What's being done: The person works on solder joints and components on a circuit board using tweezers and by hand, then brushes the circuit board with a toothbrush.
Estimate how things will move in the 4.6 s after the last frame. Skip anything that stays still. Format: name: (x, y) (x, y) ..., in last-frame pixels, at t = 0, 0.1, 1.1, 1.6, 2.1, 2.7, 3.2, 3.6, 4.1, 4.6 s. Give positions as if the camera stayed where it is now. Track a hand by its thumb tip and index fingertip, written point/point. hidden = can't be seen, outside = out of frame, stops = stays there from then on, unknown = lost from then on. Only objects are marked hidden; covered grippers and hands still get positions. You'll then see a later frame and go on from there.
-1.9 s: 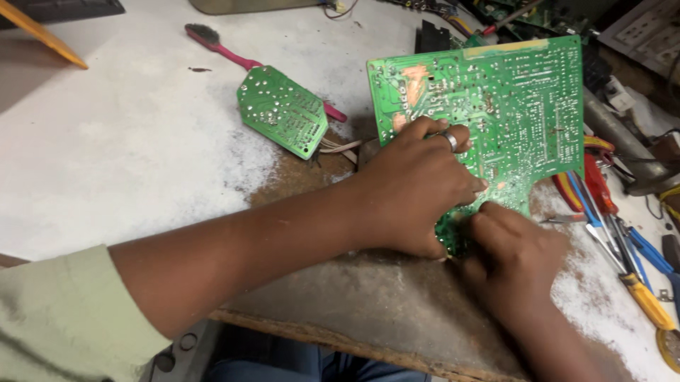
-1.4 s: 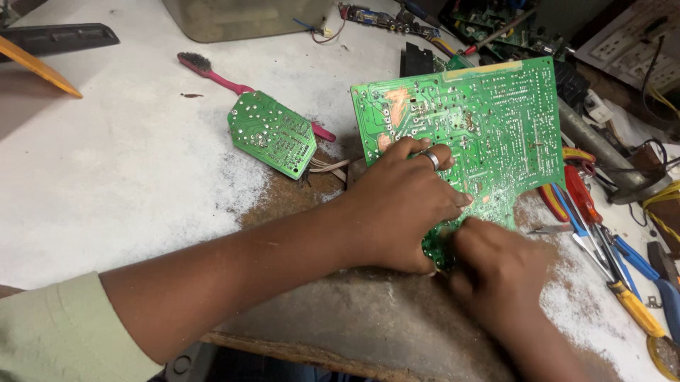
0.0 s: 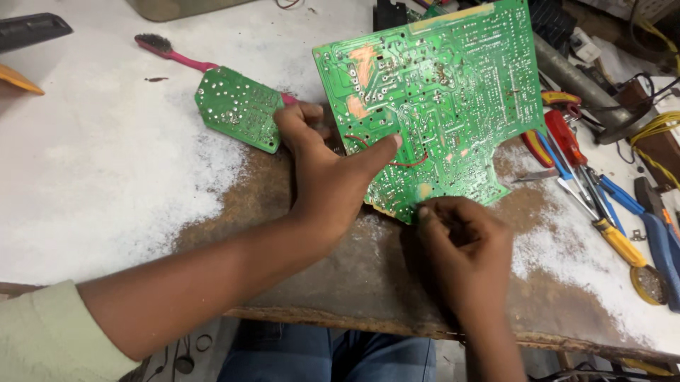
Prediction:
large green circuit board: (436, 106) (439, 106) (420, 103) (420, 106) (418, 105) (413, 113) (414, 114) stops
left hand: (394, 138)/(328, 105) (393, 143)/(339, 103) (384, 154)/(347, 117) (385, 158)/(346, 121) (387, 159)/(347, 120) (385, 163)/(345, 126) stops

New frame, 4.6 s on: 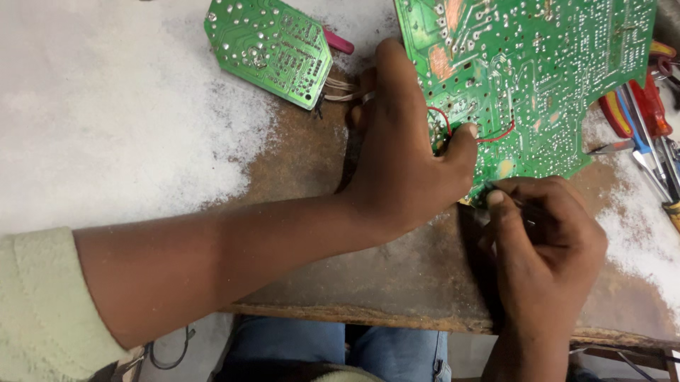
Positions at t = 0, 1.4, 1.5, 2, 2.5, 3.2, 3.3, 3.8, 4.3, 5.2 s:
large green circuit board: (527, 66) (513, 64) (513, 65) (518, 58) (525, 57) (523, 55) (520, 54) (517, 54) (514, 56) (508, 63)
left hand: (461, 131)/(422, 70) (461, 131)/(419, 68) (461, 132)/(419, 69) (463, 128)/(423, 60) (465, 131)/(423, 61) (463, 129)/(419, 61) (460, 129)/(418, 61) (464, 127)/(414, 48) (458, 126)/(417, 62) (458, 126)/(396, 42)

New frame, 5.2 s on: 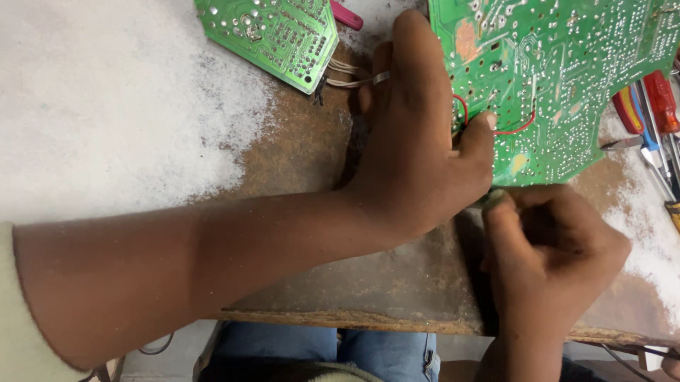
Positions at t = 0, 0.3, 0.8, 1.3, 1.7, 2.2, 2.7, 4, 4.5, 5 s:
large green circuit board: (552, 57) (548, 54) (541, 49) (539, 48) (540, 45) (536, 51) (532, 54) (524, 46) (524, 47) (517, 52)
left hand: (479, 124)/(424, 16) (476, 126)/(435, 31) (472, 127)/(439, 37) (468, 124)/(425, 23) (472, 121)/(437, 40) (473, 122)/(423, 14) (468, 124)/(426, 29) (473, 125)/(435, 42) (474, 124)/(439, 39) (476, 114)/(426, 20)
right hand: (503, 194)/(506, 204) (505, 191)/(509, 200) (499, 195)/(503, 206) (502, 195)/(506, 210) (506, 189)/(506, 200) (494, 193)/(502, 210) (498, 191)/(504, 203) (490, 200)/(504, 193) (501, 193)/(509, 186) (502, 186)/(504, 184)

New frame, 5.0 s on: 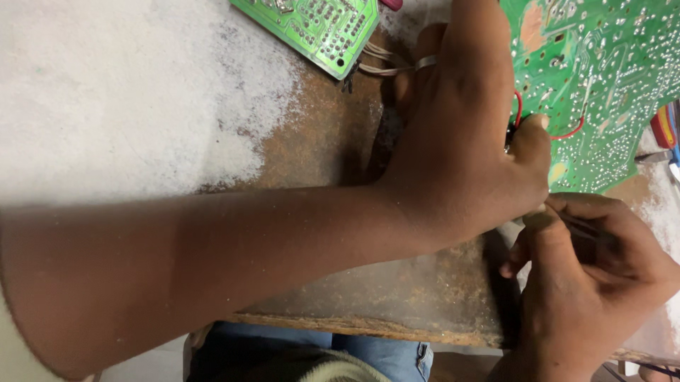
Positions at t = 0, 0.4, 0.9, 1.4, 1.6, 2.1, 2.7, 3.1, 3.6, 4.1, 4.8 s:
large green circuit board: (600, 62) (599, 66) (593, 62) (585, 65) stops
dark metal tweezers: (580, 228) (573, 228) (574, 232) (576, 236) (589, 242) (566, 248) (574, 246) (559, 252) (562, 251) (560, 253) (574, 249)
left hand: (531, 128)/(497, 12) (525, 131)/(492, 8) (526, 128)/(505, 20) (527, 124)/(504, 25) (523, 127)/(505, 34) (525, 125)/(502, 24) (524, 127)/(502, 24) (512, 127)/(496, 17) (520, 129)/(502, 14) (527, 128)/(496, 17) (526, 119)/(507, 27)
right hand: (543, 209)/(546, 207) (534, 207)/(539, 207) (541, 206)/(546, 214) (533, 208)/(542, 217) (548, 205)/(556, 217) (527, 202)/(543, 227) (532, 201)/(551, 228) (524, 207)/(541, 230) (528, 207)/(544, 230) (519, 210)/(534, 235) (532, 203)/(549, 231)

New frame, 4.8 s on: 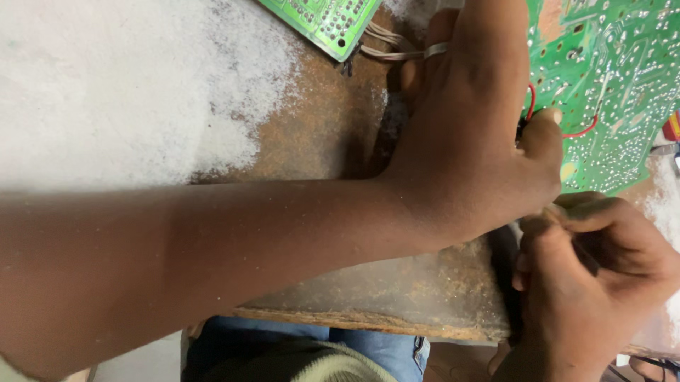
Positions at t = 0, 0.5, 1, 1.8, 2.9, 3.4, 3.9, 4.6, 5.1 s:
large green circuit board: (612, 62) (613, 61) (608, 63) (601, 67) (596, 69) (590, 68) stops
dark metal tweezers: (584, 255) (580, 250) (595, 248) (594, 253) (596, 251) (598, 252) (593, 251) (587, 249) (573, 254)
left hand: (541, 117)/(528, 14) (538, 118)/(529, 14) (538, 117)/(529, 12) (538, 122)/(528, 15) (530, 119)/(524, 14) (527, 119)/(524, 9) (527, 118)/(519, 17) (533, 117)/(523, 21) (532, 122)/(521, 16)
right hand: (541, 205)/(558, 234) (543, 198)/(565, 221) (549, 196)/(573, 218) (545, 202)/(570, 225) (544, 200)/(568, 224) (546, 196)/(567, 228) (537, 192)/(560, 222) (537, 200)/(559, 229) (533, 203)/(552, 230)

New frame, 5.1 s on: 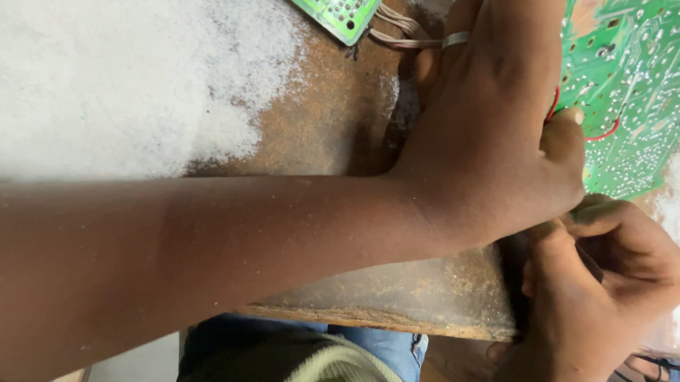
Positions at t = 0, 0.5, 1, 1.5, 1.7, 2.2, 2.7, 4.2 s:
large green circuit board: (627, 66) (623, 68) (613, 70) (616, 68) (615, 70) (630, 66) (630, 61) (646, 49)
dark metal tweezers: (590, 263) (616, 254) (588, 257) (598, 260) (590, 261) (600, 257) (605, 253) (596, 249)
left hand: (555, 122)/(556, 3) (552, 126)/outside (541, 121)/(549, 1) (549, 119)/(553, 17) (550, 121)/(549, 7) (561, 121)/(550, 36) (550, 118)/(544, 26) (557, 110)/outside
right hand: (548, 208)/(568, 237) (561, 199)/(589, 232) (533, 202)/(556, 234) (549, 203)/(575, 227) (541, 203)/(567, 233) (553, 201)/(569, 233) (554, 200)/(575, 223) (542, 198)/(563, 222)

